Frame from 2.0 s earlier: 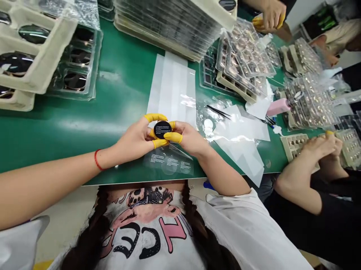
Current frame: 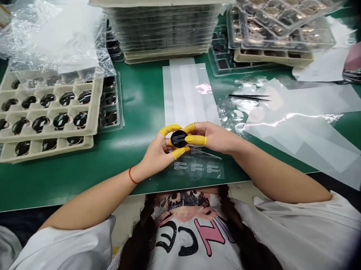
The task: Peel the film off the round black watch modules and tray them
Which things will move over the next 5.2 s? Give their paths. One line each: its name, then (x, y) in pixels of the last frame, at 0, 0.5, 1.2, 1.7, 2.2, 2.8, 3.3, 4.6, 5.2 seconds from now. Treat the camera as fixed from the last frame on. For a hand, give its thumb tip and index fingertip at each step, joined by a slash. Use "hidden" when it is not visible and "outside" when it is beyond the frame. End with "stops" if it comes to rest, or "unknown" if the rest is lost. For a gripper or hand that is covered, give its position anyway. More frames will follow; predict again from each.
round black watch module: (179, 139) (183, 144) (184, 138) (179, 138) (182, 141) (190, 151) (183, 127) outside outside
round black watch module: hidden hidden hidden hidden hidden hidden outside hidden (169, 134)
small white wiping cloth: hidden hidden hidden hidden hidden hidden (171, 132) (181, 136) (186, 140)
left hand: (190, 150)/(179, 129) (190, 154)/(184, 134) (190, 153)/(185, 131) (186, 151)/(180, 131) (189, 152)/(181, 132) (194, 159)/(191, 139) (186, 145)/(175, 120) (175, 132)/(173, 122) (181, 144)/(176, 119)
right hand: (183, 141)/(181, 138) (180, 139)/(181, 138) (181, 147)/(182, 142) (178, 150)/(178, 142) (179, 150)/(179, 140) (185, 119)/(188, 137) (182, 125)/(185, 122) unknown

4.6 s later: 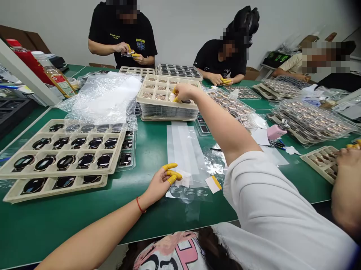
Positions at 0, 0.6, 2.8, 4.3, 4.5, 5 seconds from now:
small white wiping cloth: (183, 178) (187, 181) (293, 119) (182, 185) (185, 178) (182, 174)
left hand: (180, 175)/(176, 166) (184, 185)/(179, 165) (184, 178)/(176, 167) (184, 188)/(180, 172) (184, 187)/(180, 172) (183, 185)/(178, 170)

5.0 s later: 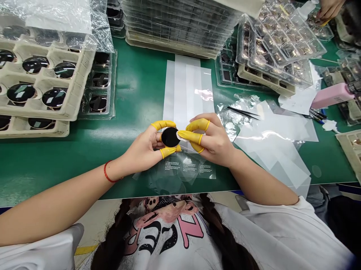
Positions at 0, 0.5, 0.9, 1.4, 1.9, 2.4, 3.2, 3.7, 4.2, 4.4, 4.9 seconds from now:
round black watch module: (170, 137) (166, 132) (168, 133) (169, 132) (175, 143) (175, 143) stops
small white wiping cloth: (179, 135) (209, 113) (214, 112) stops
round clear film with white text: hidden hidden hidden (197, 132) (176, 143) stops
clear sheet of printed films: (189, 167) (187, 155) (188, 154) (186, 168) stops
left hand: (179, 149)/(174, 128) (174, 145)/(167, 122) (176, 145)/(169, 123) (177, 146)/(169, 122) (179, 154)/(179, 131) (179, 154)/(179, 132) (179, 156)/(180, 132) stops
right hand: (187, 140)/(175, 137) (213, 116)/(207, 109) (196, 131)/(196, 132) (199, 129)/(203, 131) (180, 136)/(184, 139) (178, 137)/(183, 139) (179, 136)/(183, 139) (179, 137)/(183, 140) (178, 136)/(182, 139) (193, 137)/(195, 131) (218, 150)/(222, 150)

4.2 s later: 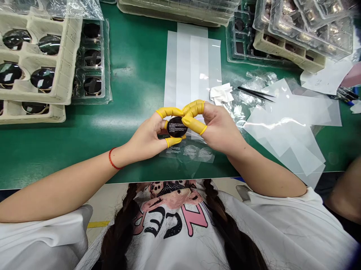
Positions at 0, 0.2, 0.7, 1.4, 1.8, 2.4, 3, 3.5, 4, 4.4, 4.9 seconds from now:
round black watch module: (177, 127) (178, 127) (179, 129) (178, 128) (178, 129) (179, 129) outside outside outside outside outside
round black watch module: hidden hidden hidden hidden hidden hidden outside outside hidden (168, 117) (169, 120)
white and yellow scraper card: hidden hidden (228, 135) (186, 114) (178, 138) (235, 115) stops
round clear film with white text: (177, 127) (178, 127) (179, 129) (178, 128) (178, 128) (179, 129) outside outside outside outside outside
left hand: (181, 140)/(181, 116) (182, 140)/(181, 117) (183, 142)/(181, 119) (183, 142)/(182, 119) (183, 143)/(183, 122) (183, 142)/(181, 119) (177, 126)/(171, 105) (176, 122)/(173, 107) (169, 115)/(163, 95) (167, 105)/(172, 110) (181, 132)/(174, 102)
right hand: (180, 119)/(185, 122) (197, 119)/(199, 113) (224, 135)/(229, 135) (190, 116)/(187, 111) (188, 139)/(177, 139) (233, 117)/(232, 110) outside outside unknown

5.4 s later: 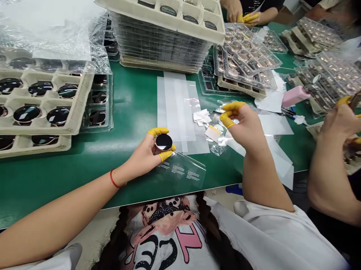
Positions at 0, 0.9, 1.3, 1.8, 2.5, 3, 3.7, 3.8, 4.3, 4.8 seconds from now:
round black watch module: (164, 142) (165, 141) (165, 145) (168, 146) (166, 143) (166, 142) (161, 136) (161, 137) (165, 139) (171, 147)
small white wiping cloth: (202, 117) (202, 117) (190, 124) (167, 139) (164, 148) (171, 136) (193, 112) stops
round clear film with white text: hidden hidden hidden hidden hidden hidden hidden hidden (182, 127) (171, 146)
clear sheet of printed films: (180, 170) (180, 170) (180, 170) (180, 170) (180, 170) (180, 170) (176, 153) (176, 154) (185, 162) (185, 162)
left hand: (173, 152)/(167, 134) (175, 155)/(167, 130) (175, 154)/(168, 135) (175, 154)/(171, 137) (172, 154)/(169, 135) (174, 152)/(168, 133) (169, 147)/(162, 127) (169, 148)/(164, 128) (173, 149)/(165, 130) (177, 157)/(174, 138)
right hand: (221, 119)/(220, 114) (165, 141)/(172, 137) (187, 123)/(186, 123) (174, 143)/(163, 141) (172, 151)/(163, 154) (178, 140)/(168, 138) (179, 134)/(176, 132) (178, 135)/(175, 135) (186, 125)/(187, 127) (174, 142)/(177, 142)

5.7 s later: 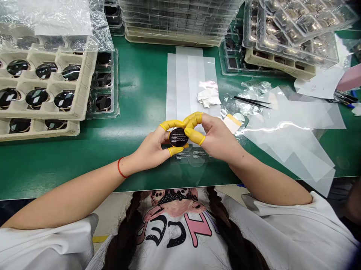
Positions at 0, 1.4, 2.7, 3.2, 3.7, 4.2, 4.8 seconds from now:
round black watch module: (179, 137) (177, 135) (177, 135) (177, 137) (176, 136) (176, 132) (189, 109)
white and yellow scraper card: (232, 123) (232, 120) (186, 138) (178, 144) (177, 123) (209, 110) hidden
round clear film with white text: (179, 137) (177, 135) (177, 135) (177, 136) (176, 136) (176, 132) (189, 109)
left hand: (184, 149)/(183, 127) (183, 147)/(179, 127) (184, 146)/(181, 127) (181, 147)/(180, 128) (184, 146)/(180, 127) (183, 143)/(178, 125) (184, 142)/(179, 120)
right hand: (185, 133)/(188, 132) (222, 131)/(236, 121) (192, 141)/(186, 140) (184, 145)/(179, 144) (182, 125)/(178, 124) (211, 109)/(211, 105) (189, 100)/(190, 92)

